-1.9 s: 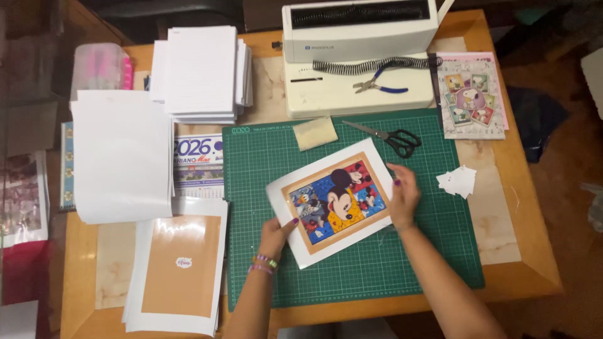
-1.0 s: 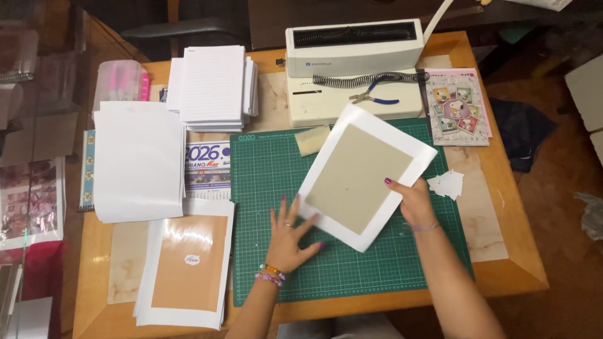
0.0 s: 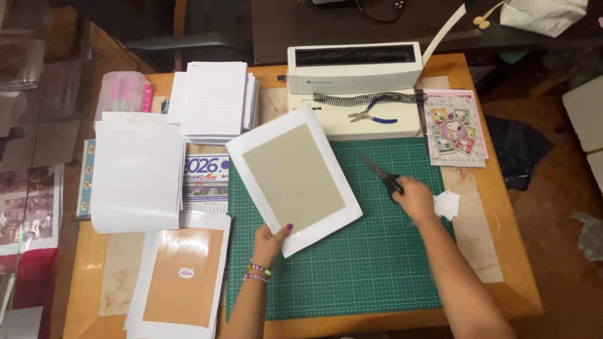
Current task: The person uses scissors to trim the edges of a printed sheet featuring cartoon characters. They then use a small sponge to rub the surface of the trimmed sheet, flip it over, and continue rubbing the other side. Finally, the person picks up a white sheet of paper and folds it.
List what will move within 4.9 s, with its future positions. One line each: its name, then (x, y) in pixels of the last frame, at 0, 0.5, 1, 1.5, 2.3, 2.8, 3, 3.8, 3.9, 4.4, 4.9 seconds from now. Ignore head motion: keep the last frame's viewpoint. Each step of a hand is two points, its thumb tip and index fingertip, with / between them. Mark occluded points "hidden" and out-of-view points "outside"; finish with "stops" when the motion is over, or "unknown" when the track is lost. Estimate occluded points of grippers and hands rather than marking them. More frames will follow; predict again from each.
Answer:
cartoon-printed sheet with cardboard backing: (294, 179) (275, 156) (275, 166) (277, 170) (291, 173) (310, 193) (313, 195) (308, 162) (304, 161) (323, 170) (344, 200)
black-handled scissors: (384, 177) (361, 218) (355, 216) (355, 215) (360, 214) (367, 216) (369, 218) (330, 246) (334, 242) (397, 171) (405, 164)
white paper corner offcuts: hidden hidden hidden hidden hidden (380, 187) (381, 187) (311, 223) (311, 220) (322, 237) (274, 230)
left hand: (293, 226)/(289, 222) (287, 208)/(281, 205) (287, 216)/(282, 212) (291, 218)/(285, 213) (302, 221)/(296, 215) (329, 234)/(324, 229) (334, 235)/(328, 231) (327, 203)/(323, 203) (324, 202)/(316, 206) (336, 223)/(331, 213) (294, 223)/(294, 207)
right hand: (394, 195)/(397, 184) (358, 242)/(360, 236) (352, 238)/(357, 235) (351, 236)/(359, 235) (352, 235)/(353, 231) (351, 229)/(352, 225) (351, 223)/(353, 221) (353, 258)/(341, 274) (351, 258)/(344, 272) (368, 185)/(375, 175) (388, 190)/(392, 178)

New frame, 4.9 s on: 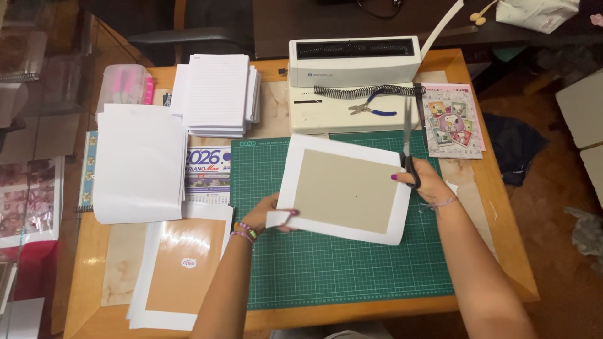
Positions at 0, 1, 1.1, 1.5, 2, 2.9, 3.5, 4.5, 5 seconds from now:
cartoon-printed sheet with cardboard backing: (346, 190) (305, 156) (304, 156) (305, 159) (319, 166) (324, 175) (324, 147) (353, 186) (288, 151)
black-handled scissors: (407, 151) (371, 180) (371, 179) (372, 181) (374, 195) (372, 194) (329, 231) (416, 146) (381, 173)
white paper corner offcuts: (277, 219) (285, 222) (286, 223) (286, 226) (298, 230) (315, 241) (308, 212) (282, 224) (289, 213)
left hand: (297, 213)/(296, 198) (303, 207)/(293, 198) (305, 207)/(293, 197) (304, 211)/(295, 202) (312, 213)/(307, 208) (323, 222)/(319, 217) (323, 193)/(320, 188) (300, 212)/(284, 190) (298, 201)/(298, 205)
right hand: (389, 179)/(393, 167) (362, 201)/(366, 202) (362, 200)/(368, 203) (365, 203)/(373, 207) (358, 204)/(358, 201) (356, 194)/(359, 203) (352, 244)/(343, 263) (382, 167)/(390, 152) (370, 189)/(369, 185)

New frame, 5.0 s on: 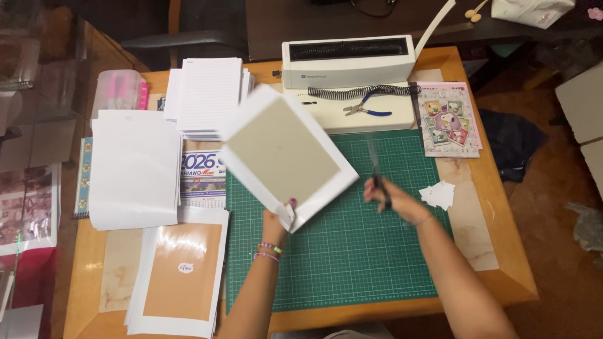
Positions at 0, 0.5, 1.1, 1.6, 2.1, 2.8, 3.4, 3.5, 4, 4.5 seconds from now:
cartoon-printed sheet with cardboard backing: (284, 154) (281, 150) (279, 156) (282, 158) (304, 163) (309, 179) (310, 179) (311, 177) (314, 181) (306, 179)
black-handled scissors: (377, 174) (358, 192) (357, 189) (360, 192) (365, 196) (367, 197) (366, 201) (367, 201) (368, 202) (374, 190)
white paper corner offcuts: (286, 216) (289, 212) (291, 217) (291, 218) (306, 222) (323, 231) (322, 230) (321, 230) (324, 233) (320, 229)
left hand: (296, 204)/(295, 207) (298, 200)/(296, 203) (299, 202)/(298, 204) (300, 204)/(298, 205) (317, 211)/(314, 212) (336, 222)/(328, 215) (335, 222)/(327, 214) (334, 221)/(326, 216) (337, 224)/(329, 219) (331, 220)/(325, 218)
right hand: (366, 191)/(366, 187) (352, 214)/(357, 212) (351, 213)/(361, 214) (356, 215)/(364, 217) (351, 212)/(353, 211) (344, 208)/(343, 201) (347, 208)/(348, 202) (349, 210)/(347, 201) (349, 211)/(346, 204) (355, 204)/(358, 212)

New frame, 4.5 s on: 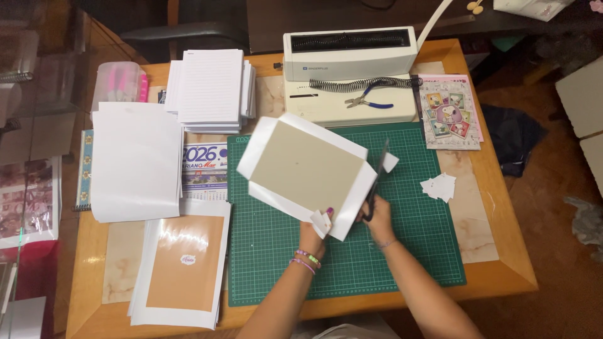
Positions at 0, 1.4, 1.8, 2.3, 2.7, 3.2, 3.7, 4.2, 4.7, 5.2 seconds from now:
cartoon-printed sheet with cardboard backing: (307, 172) (318, 165) (334, 184) (282, 142) (292, 146) (292, 147) (295, 147) (316, 162) (318, 171) (326, 200)
black-handled scissors: (376, 183) (389, 146) (400, 145) (368, 183) (363, 175) (365, 174) (370, 183) (373, 186) (380, 186) (383, 187)
white paper corner offcuts: (321, 222) (317, 224) (273, 217) (268, 203) (277, 209) (277, 210) (282, 210) (297, 221) (302, 228) (289, 235)
left hand: (333, 213)/(327, 211) (318, 203)/(323, 198) (294, 210)/(291, 199) (274, 184)/(275, 187) (285, 191)/(282, 188) (285, 193)/(284, 190) (288, 193)/(288, 189) (306, 205)/(304, 202) (310, 206)/(307, 205) (309, 227)/(309, 235)
right hand: (357, 197)/(360, 205) (357, 167)/(366, 157) (376, 176)/(379, 159) (361, 202)/(360, 200) (354, 196)/(356, 198) (356, 197)/(363, 202) (358, 198)/(352, 195) (349, 195)/(351, 196) (358, 190)/(359, 197) (367, 202)/(370, 211)

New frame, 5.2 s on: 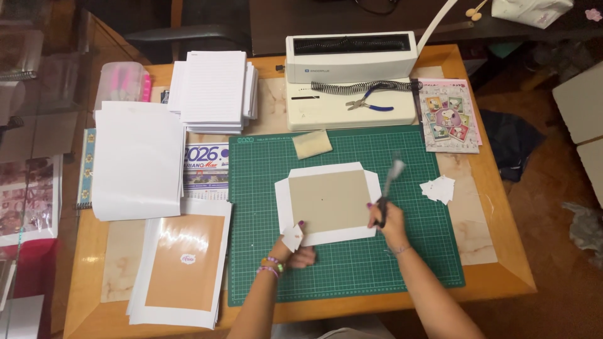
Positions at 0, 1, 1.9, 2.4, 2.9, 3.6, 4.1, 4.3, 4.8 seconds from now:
cartoon-printed sheet with cardboard backing: (329, 202) (330, 201) (330, 201) (330, 201) (332, 203) (333, 205) (333, 170) (332, 170) (331, 212)
black-handled scissors: (386, 190) (382, 175) (396, 169) stops
white paper corner offcuts: (292, 237) (292, 216) (418, 188) (442, 190) stops
left hand: (312, 229)/(311, 237) (308, 203)/(313, 202) (341, 211)/(344, 205) (316, 207)/(318, 195) (284, 204)/(264, 192) (290, 200)/(274, 182) (289, 186)/(288, 181) (293, 197)/(290, 186) (286, 206)/(292, 196)
right hand: (369, 205)/(372, 214) (388, 199)/(391, 199) (424, 187)/(425, 184) (410, 184)/(410, 174) (362, 192)/(366, 170) (389, 190)/(390, 160) (370, 181)/(370, 174) (373, 180)/(372, 171) (371, 199)/(360, 192)

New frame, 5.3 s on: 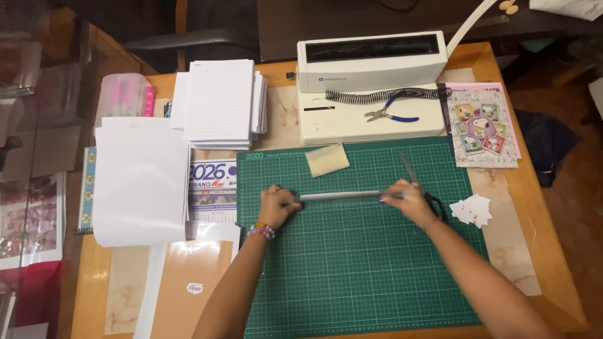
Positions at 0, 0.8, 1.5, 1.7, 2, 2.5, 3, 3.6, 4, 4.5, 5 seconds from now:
cartoon-printed sheet with cardboard backing: (341, 196) (345, 193) (339, 228) stops
small beige sponge: (327, 160) (327, 160) (327, 160) (318, 163) (326, 177) (299, 191) (293, 194) (315, 187) (331, 195) (340, 206) (311, 216)
left hand: (302, 204)/(298, 204) (295, 210)/(283, 198) (306, 214)/(309, 210) (357, 242)/(360, 217) (358, 241)/(356, 213) (357, 240)/(351, 219) (355, 241)/(350, 223) (358, 238)/(353, 217) (356, 237)/(356, 214) (354, 232)/(356, 217) (354, 237)/(350, 224)
right hand: (383, 203)/(384, 198) (382, 199)/(388, 187) (370, 188)/(364, 183) (329, 168)/(317, 154) (333, 179)/(332, 176) (306, 193)/(307, 194) (303, 195)/(300, 196) (326, 188)/(322, 192) (345, 195)/(343, 199) (353, 206)/(351, 210) (318, 216)/(314, 217)

